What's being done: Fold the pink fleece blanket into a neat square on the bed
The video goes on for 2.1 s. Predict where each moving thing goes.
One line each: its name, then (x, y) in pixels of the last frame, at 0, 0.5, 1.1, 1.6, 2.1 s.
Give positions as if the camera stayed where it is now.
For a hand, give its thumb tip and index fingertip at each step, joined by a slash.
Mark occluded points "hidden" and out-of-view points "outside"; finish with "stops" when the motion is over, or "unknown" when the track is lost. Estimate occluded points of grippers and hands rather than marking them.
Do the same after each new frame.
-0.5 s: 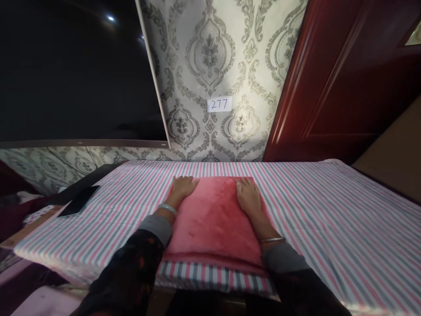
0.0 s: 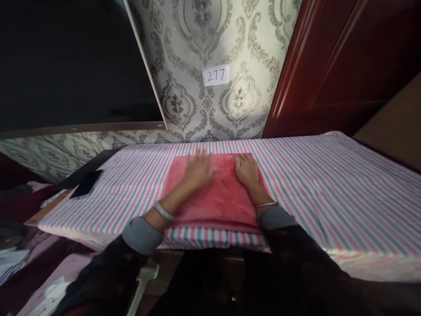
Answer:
left hand: (213, 170)/(208, 157) (209, 194)/(205, 179) (192, 196)/(190, 186) (239, 215)/(234, 193) (188, 219)/(182, 199)
right hand: (237, 160)/(234, 158) (237, 159)/(234, 158) (243, 156)/(237, 152) (256, 180)/(245, 174) (256, 180)/(244, 176)

